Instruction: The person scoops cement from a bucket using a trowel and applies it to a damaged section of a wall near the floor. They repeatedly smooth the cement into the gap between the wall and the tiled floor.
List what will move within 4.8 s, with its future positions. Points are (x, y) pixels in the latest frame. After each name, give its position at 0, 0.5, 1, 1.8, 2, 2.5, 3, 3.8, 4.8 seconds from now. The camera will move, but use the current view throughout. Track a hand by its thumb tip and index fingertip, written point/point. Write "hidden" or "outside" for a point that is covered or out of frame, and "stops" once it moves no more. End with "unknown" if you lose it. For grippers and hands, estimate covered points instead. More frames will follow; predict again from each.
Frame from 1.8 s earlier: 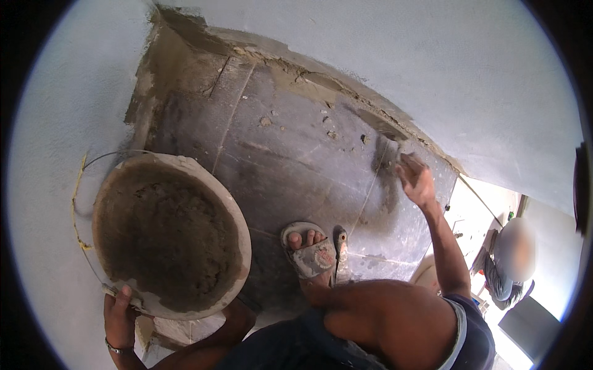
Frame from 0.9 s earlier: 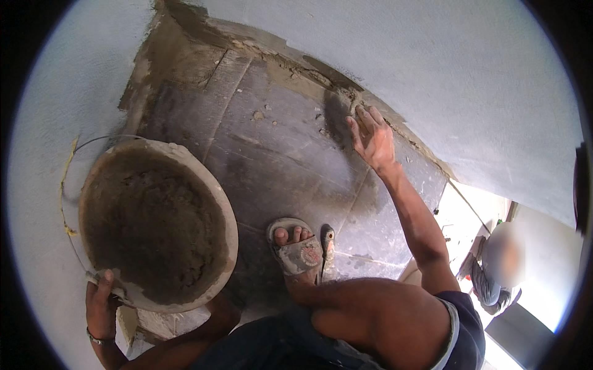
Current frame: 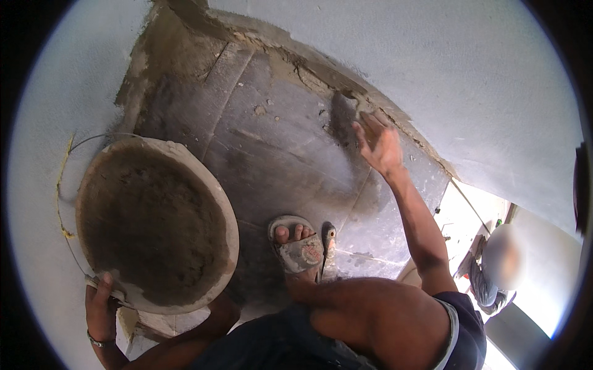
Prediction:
wooden-handled trowel: (352, 95) (334, 77) (310, 66) (314, 72) (330, 94) (348, 104) (268, 130) (391, 167) (309, 161)
left hand: (101, 274)/(109, 267) (102, 274)/(110, 270) (102, 270)/(112, 268) (98, 266)/(112, 270) (98, 269)/(111, 272) (100, 268)/(106, 268) (99, 265)/(106, 262) (96, 264)/(104, 263) (93, 259)/(106, 258)
right hand: (359, 128)/(362, 115) (341, 108)/(344, 94) (320, 96)/(322, 86) (325, 103)/(329, 97) (337, 117)/(341, 112) (351, 127)/(354, 118) (283, 134)/(272, 142) (385, 189)/(386, 189) (312, 179)/(312, 180)

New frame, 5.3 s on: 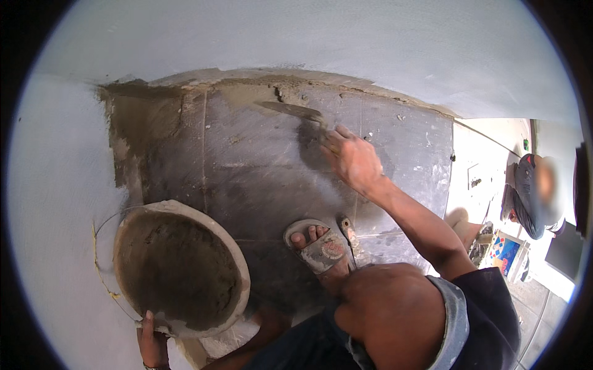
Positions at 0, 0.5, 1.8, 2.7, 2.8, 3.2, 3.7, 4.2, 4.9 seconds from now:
wooden-handled trowel: (310, 117) (338, 102) (328, 91) (242, 84) (249, 86) (235, 84) (275, 105) (309, 92) (317, 95)
right hand: (328, 149)/(330, 139) (356, 133)/(357, 125) (344, 119)/(344, 106) (257, 105)/(262, 97) (262, 111)/(267, 102) (249, 105)/(253, 100) (290, 133)/(295, 126) (319, 112)/(325, 104) (332, 121)/(332, 112)

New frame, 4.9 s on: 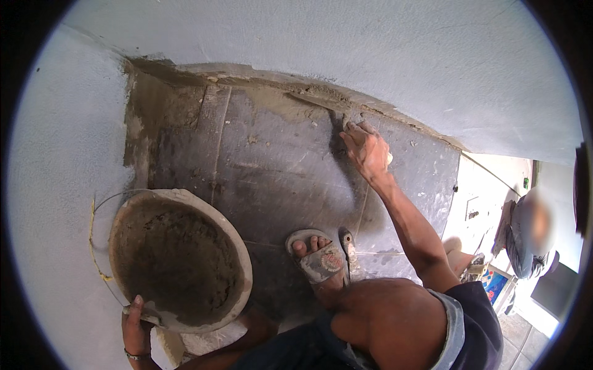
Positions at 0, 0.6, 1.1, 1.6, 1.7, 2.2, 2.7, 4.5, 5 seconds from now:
wooden-handled trowel: (337, 110) (256, 95) (261, 82) (259, 84) (277, 87) (248, 94) (352, 117) (353, 160) (286, 152)
right hand: (348, 137)/(349, 129) (268, 120)/(272, 108) (266, 112)/(277, 100) (273, 110)/(279, 100) (287, 116)/(292, 105) (247, 118)/(261, 115) (357, 151)/(362, 151) (358, 176)/(356, 182) (294, 176)/(296, 164)

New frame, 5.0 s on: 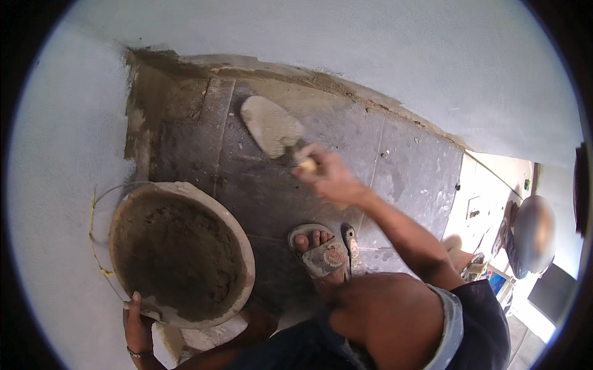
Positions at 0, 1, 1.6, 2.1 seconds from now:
wooden-handled trowel: (289, 146) (338, 123) (306, 144) (289, 133)
cement bucket with wire handle: (182, 254) (182, 256) (181, 251) (197, 244)
left hand: (132, 295)/(143, 296) (131, 294)/(143, 299) (138, 299)/(140, 289) (147, 300)/(162, 280)
right hand: (297, 171)/(298, 158) (359, 162)/(354, 137) (305, 161)/(311, 149) (273, 142)/(287, 133)

